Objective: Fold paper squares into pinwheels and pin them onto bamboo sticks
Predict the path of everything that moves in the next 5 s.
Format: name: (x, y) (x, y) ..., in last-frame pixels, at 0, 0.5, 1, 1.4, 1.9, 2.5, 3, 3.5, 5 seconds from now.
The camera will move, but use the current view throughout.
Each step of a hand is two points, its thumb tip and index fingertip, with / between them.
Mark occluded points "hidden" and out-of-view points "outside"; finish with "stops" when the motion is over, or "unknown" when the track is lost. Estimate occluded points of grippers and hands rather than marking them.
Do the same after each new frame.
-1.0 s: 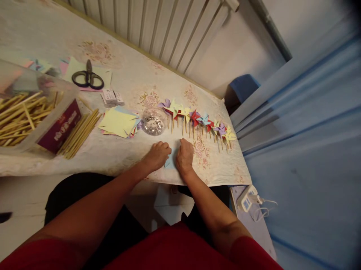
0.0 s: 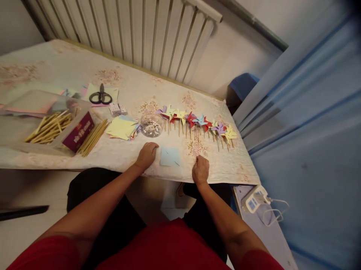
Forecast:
light blue paper square: (170, 157) (170, 157) (170, 157) (170, 157) (170, 157) (170, 157) (170, 157) (171, 157) (170, 147)
left hand: (155, 149)/(159, 148) (178, 154)/(178, 144) (177, 155)/(177, 145) (170, 157)/(170, 146) (156, 157)/(155, 146) (152, 155)/(151, 147) (158, 147)/(157, 148) (164, 146)/(160, 150) (166, 144)/(166, 142)
right hand: (198, 161)/(196, 157) (197, 162)/(195, 157) (197, 162)/(195, 157) (197, 162)/(195, 158) (197, 162)/(195, 158) (197, 162)/(195, 158) (197, 162)/(195, 157) (198, 162)/(196, 158) (183, 149)/(182, 152)

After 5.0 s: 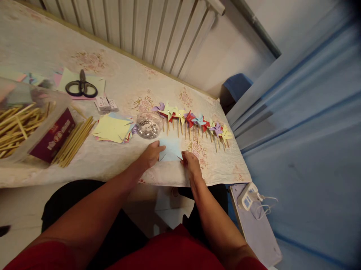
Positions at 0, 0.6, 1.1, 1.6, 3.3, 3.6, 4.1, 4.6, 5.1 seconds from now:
left hand: (167, 147)/(167, 145) (171, 150)/(173, 146) (172, 152)/(173, 150) (170, 150)/(172, 150) (170, 151)/(168, 153) (170, 151)/(168, 155) (170, 152)/(169, 156) (169, 153)/(168, 156) (171, 154)/(172, 153)
right hand: (185, 152)/(183, 156) (177, 152)/(178, 155) (176, 152)/(178, 156) (180, 151)/(181, 151) (172, 155)/(171, 158) stops

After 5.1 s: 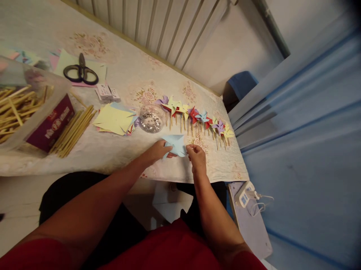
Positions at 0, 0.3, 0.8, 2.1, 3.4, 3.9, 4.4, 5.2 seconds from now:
light blue paper square: (174, 146) (177, 150) (177, 154) (173, 145) stops
left hand: (174, 150)/(176, 148) (176, 154)/(176, 151) (175, 158)/(176, 154) (174, 145)/(173, 147) stops
right hand: (186, 146)/(186, 148) (181, 149)/(178, 150) (176, 154)/(176, 150) (174, 145)/(176, 141) (174, 151)/(172, 152) (174, 148)/(174, 152) stops

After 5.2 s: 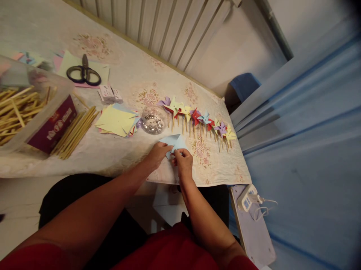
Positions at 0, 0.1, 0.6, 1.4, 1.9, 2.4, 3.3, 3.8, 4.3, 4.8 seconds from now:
light blue paper square: (173, 146) (173, 146) (173, 145) (173, 146) (173, 146) (173, 146) (177, 153) (177, 155) (181, 147) (175, 148)
left hand: (174, 148)/(173, 150) (174, 148)/(172, 150) (173, 148)/(172, 150) (175, 148)/(172, 150) (175, 148)/(172, 150) (175, 149)/(172, 152) (174, 155)/(175, 154) (175, 158)/(174, 156) (176, 143)/(177, 145) (177, 147)/(176, 148)
right hand: (176, 150)/(175, 154) (176, 150)/(176, 154) (176, 150)/(176, 154) (175, 150)/(175, 155) (175, 150)/(175, 155) (175, 150)/(175, 154) (177, 152)/(178, 149) (175, 155)/(175, 151) (181, 145)/(183, 141) (175, 147)/(177, 144)

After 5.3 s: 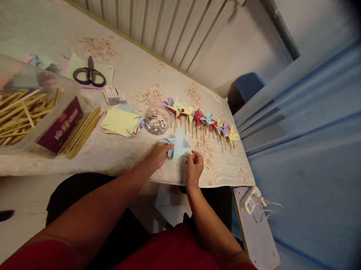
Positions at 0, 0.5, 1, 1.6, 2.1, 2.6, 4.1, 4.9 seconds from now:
left hand: (177, 145)/(176, 146) (178, 147)/(175, 149) (178, 147)/(176, 151) (178, 147)/(174, 152) (178, 148)/(174, 151) (179, 152)/(179, 153) (181, 147)/(179, 150) unknown
right hand: (190, 155)/(191, 152) (178, 156)/(176, 154) (179, 151)/(178, 154) (178, 150)/(177, 154) (177, 150)/(177, 153) (191, 149)/(197, 143) (183, 147)/(183, 149) (179, 149)/(180, 149)

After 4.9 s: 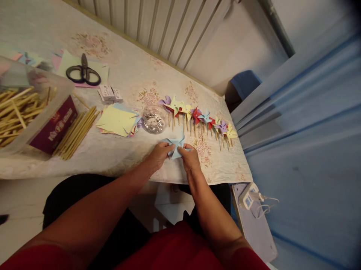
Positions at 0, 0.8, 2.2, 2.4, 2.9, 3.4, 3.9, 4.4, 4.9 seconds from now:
light blue paper square: (177, 147) (176, 147) (175, 146) (175, 146) (175, 145) (175, 146) (175, 147) (174, 144) (172, 141)
right hand: (178, 148)/(178, 148) (178, 147)/(178, 149) (178, 151)/(177, 154) (179, 149)/(178, 153) (178, 149)/(178, 153) (177, 149)/(177, 153) (178, 149)/(177, 153) (186, 149)/(185, 151) (187, 154)/(184, 153)

